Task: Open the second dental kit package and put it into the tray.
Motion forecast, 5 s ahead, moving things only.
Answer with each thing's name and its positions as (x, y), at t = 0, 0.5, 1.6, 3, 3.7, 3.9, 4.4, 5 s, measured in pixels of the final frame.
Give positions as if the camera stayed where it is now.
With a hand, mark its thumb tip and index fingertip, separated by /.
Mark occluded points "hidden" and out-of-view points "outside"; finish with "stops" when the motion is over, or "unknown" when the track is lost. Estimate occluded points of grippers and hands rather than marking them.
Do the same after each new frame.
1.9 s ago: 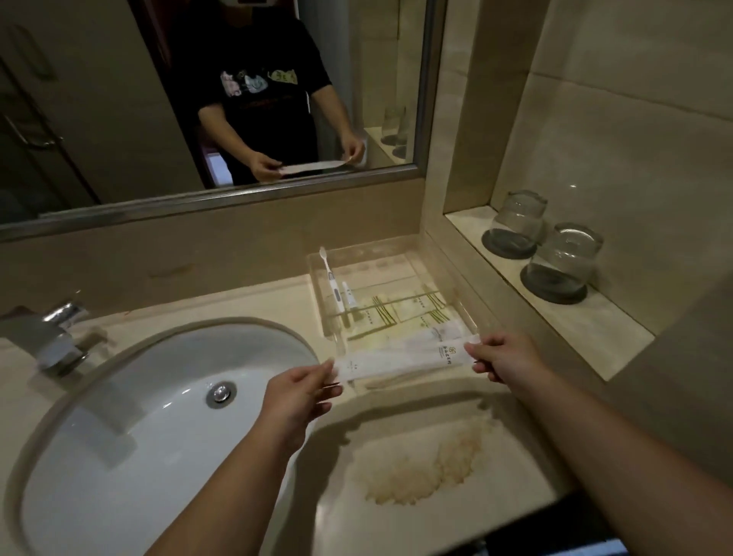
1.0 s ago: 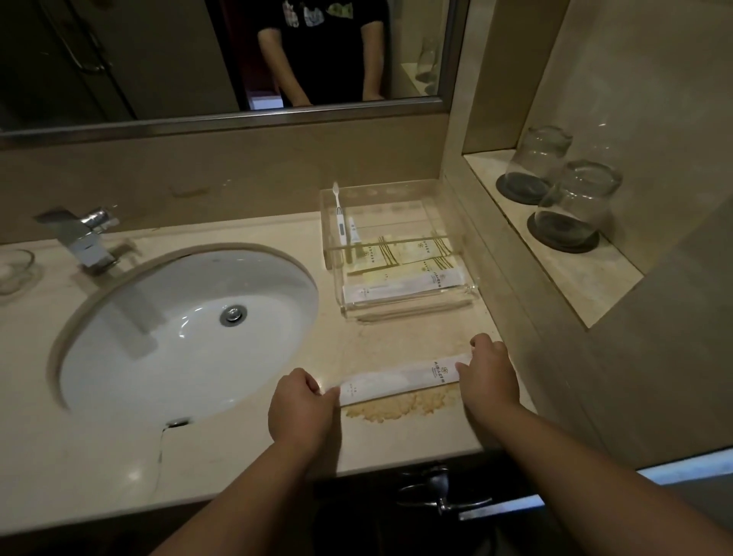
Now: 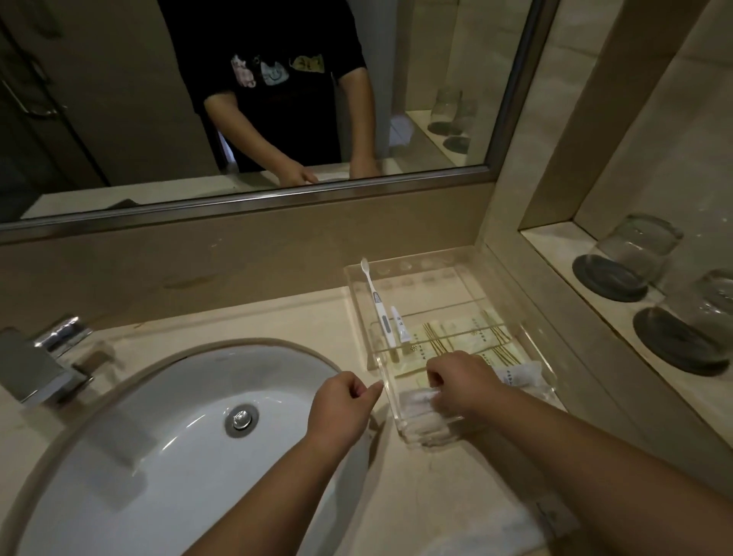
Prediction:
white dental kit wrapper: (470, 389) (470, 385) (419, 372) (430, 377) (429, 378) (434, 385) (436, 364) (426, 368)
left hand: (379, 379)/(360, 401) (421, 343)/(415, 346) (432, 437)/(431, 438) (400, 288)/(399, 282) (397, 272)/(407, 277) (397, 269)/(405, 272) (396, 269)/(404, 265) (410, 278)/(417, 262)
right hand: (436, 398)/(435, 391) (418, 366)/(422, 358) (387, 272)/(392, 266) (407, 260)/(410, 263) (403, 283)/(412, 282) (407, 276)/(412, 280) (414, 268)/(412, 266) (405, 269)/(400, 261)

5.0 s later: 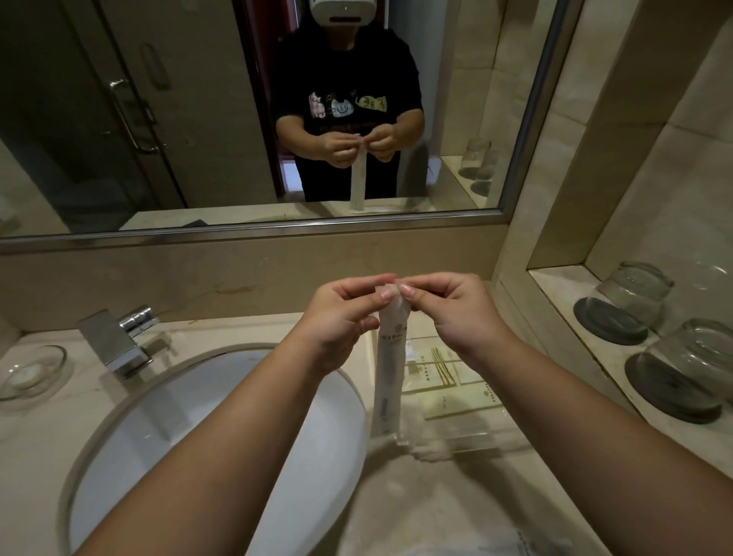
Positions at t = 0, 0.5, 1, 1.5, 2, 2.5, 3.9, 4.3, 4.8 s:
white dental kit wrapper: (391, 361) (382, 373) (393, 399) (375, 381) (372, 389) (390, 400) (379, 383) (386, 365) (402, 347)
white and grey toothbrush: hidden hidden hidden hidden hidden hidden (361, 326) (373, 324) (399, 311)
left hand: (397, 296)/(404, 284) (396, 293)/(397, 301) (382, 289)/(385, 300) (370, 283)/(380, 301) (377, 292)/(392, 318) (373, 299)/(394, 321) (343, 293)/(361, 296) (348, 288)/(369, 293) (397, 325)/(422, 334)
right hand: (397, 289)/(391, 282) (393, 301)/(397, 307) (395, 291)/(399, 299) (406, 284)/(401, 295) (397, 288)/(396, 298) (398, 306)/(396, 319) (410, 412)/(416, 438) (385, 363)/(388, 352) (400, 340)/(402, 338)

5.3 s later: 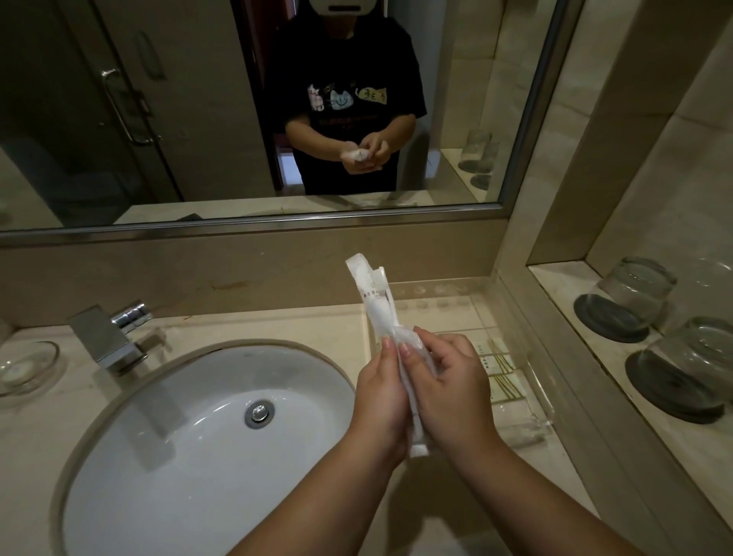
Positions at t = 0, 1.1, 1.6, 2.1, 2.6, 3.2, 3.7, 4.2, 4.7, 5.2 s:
white dental kit wrapper: (397, 347) (400, 370) (400, 371) (404, 376) (366, 387) (374, 387) (383, 373) (414, 385) (396, 392) (405, 399)
white and grey toothbrush: (391, 307) (408, 334) (415, 321) (416, 294) (426, 321) (420, 323) (419, 313) stops
small white toothpaste tube: hidden hidden hidden hidden hidden hidden (371, 326) (411, 326) (436, 316) (445, 327)
left hand: (390, 334)/(422, 340) (401, 337)/(410, 343) (398, 340)/(405, 350) (399, 341)/(408, 345) (361, 358)/(368, 364) (369, 361)/(377, 367) (380, 341)/(388, 347) (415, 352)/(425, 360) (395, 347)/(399, 348) (402, 357)/(413, 354)
right hand: (403, 342)/(410, 322) (400, 347)/(403, 354) (409, 319)/(405, 319) (406, 316)/(415, 286) (421, 325)/(427, 320) (419, 319)/(423, 325) (392, 305)/(396, 305) (400, 337)/(410, 339) (438, 312)/(425, 302) (445, 326)/(442, 307)

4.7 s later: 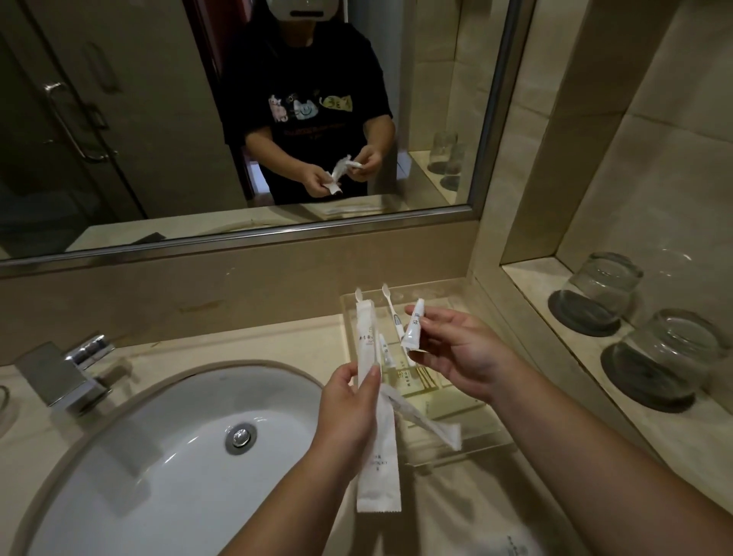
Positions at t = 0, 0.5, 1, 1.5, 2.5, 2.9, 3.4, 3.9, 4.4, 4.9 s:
white dental kit wrapper: (378, 409) (387, 415) (371, 422) (370, 416) (384, 400) (367, 425) (350, 429) (365, 429) (395, 434) outside
small white toothpaste tube: (413, 326) (425, 337) (423, 345) stops
left hand: (374, 362)/(378, 362) (382, 372)/(392, 368) (362, 380)/(373, 380) (358, 377)/(373, 379) (385, 364)/(400, 373) (397, 397)/(405, 411) (377, 422)/(370, 437) (391, 440)/(378, 443) (343, 467)/(342, 485) outside
right hand: (415, 322)/(401, 313) (424, 336)/(418, 317) (421, 346)/(428, 330) (417, 343)/(422, 341) (423, 322)/(418, 322) (384, 339)/(388, 329) (417, 354)/(419, 349) (417, 354)/(414, 341) (467, 379)/(477, 385) (551, 534)/(559, 550)

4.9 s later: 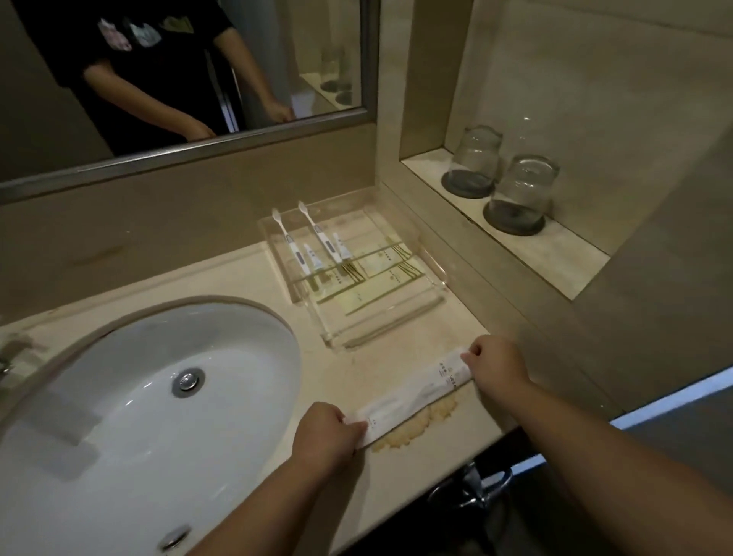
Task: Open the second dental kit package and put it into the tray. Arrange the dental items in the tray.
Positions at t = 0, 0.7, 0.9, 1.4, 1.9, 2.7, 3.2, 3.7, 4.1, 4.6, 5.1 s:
white dental kit wrapper: (410, 404) (410, 404) (410, 404) (410, 404) (410, 404) (410, 404) (410, 404) (410, 404) (410, 404) (410, 404) (426, 381)
white dental kit wrapper: (410, 397) (419, 387) (419, 387) (419, 387) (419, 387) (419, 387) (419, 387) (419, 387) (419, 387) (419, 387) (435, 385)
clear plastic drawer tray: (371, 292) (371, 290) (375, 289) (375, 286) (363, 269) (349, 244) (345, 237) stops
left hand: (363, 421)/(344, 444) (337, 335)/(344, 344) (333, 329)/(347, 327) (348, 331)/(352, 340) (326, 310)/(335, 322) (323, 292)/(329, 300) (319, 286)/(317, 288) (319, 285)/(320, 287) (330, 306)/(336, 305) (416, 390)/(395, 375) (397, 404)/(392, 395)
right hand: (465, 353)/(472, 361) (423, 291)/(422, 292) (422, 295)/(423, 304) (421, 296)/(423, 300) (409, 281)/(410, 285) (395, 260)/(396, 264) (388, 256)/(390, 258) (389, 254)/(391, 257) (399, 271)/(396, 267) (423, 305)/(422, 310) (449, 391)/(451, 397)

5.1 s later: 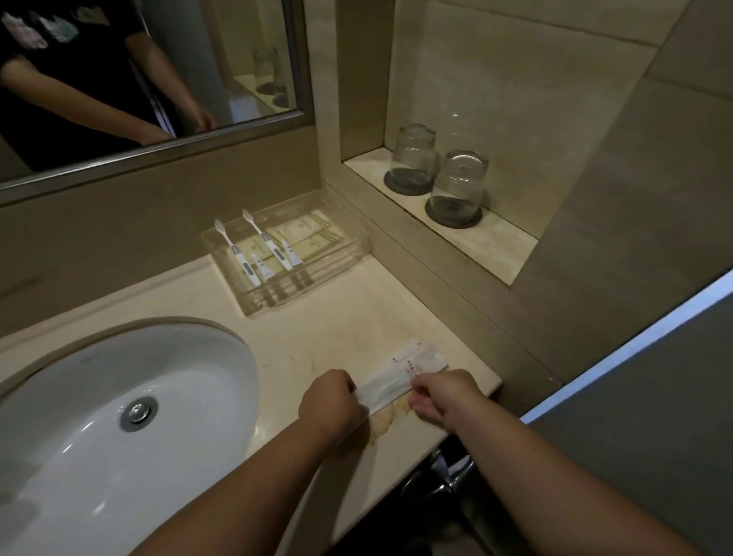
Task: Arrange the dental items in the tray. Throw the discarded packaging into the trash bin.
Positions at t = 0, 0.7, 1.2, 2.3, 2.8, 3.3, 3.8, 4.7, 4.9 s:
white dental kit wrapper: (387, 378) (303, 325) (183, 329) (176, 352) (134, 329) (129, 319) (91, 318) hidden hidden
white dental kit wrapper: (395, 382) (314, 324) (191, 320) (180, 348) (136, 326) (131, 316) (94, 314) hidden hidden
left hand: (359, 405)/(354, 397) (320, 340)/(305, 335) (180, 328)/(183, 316) (155, 338)/(154, 317) (115, 323)/(59, 317) (119, 329)/(116, 300) (82, 325)/(75, 325) unknown
right hand: (409, 385)/(412, 391) (315, 294)/(312, 297) (175, 304)/(175, 294) (189, 290)/(146, 301) (135, 341)/(134, 337) (157, 307)/(124, 308) (123, 308)/(90, 275) unknown

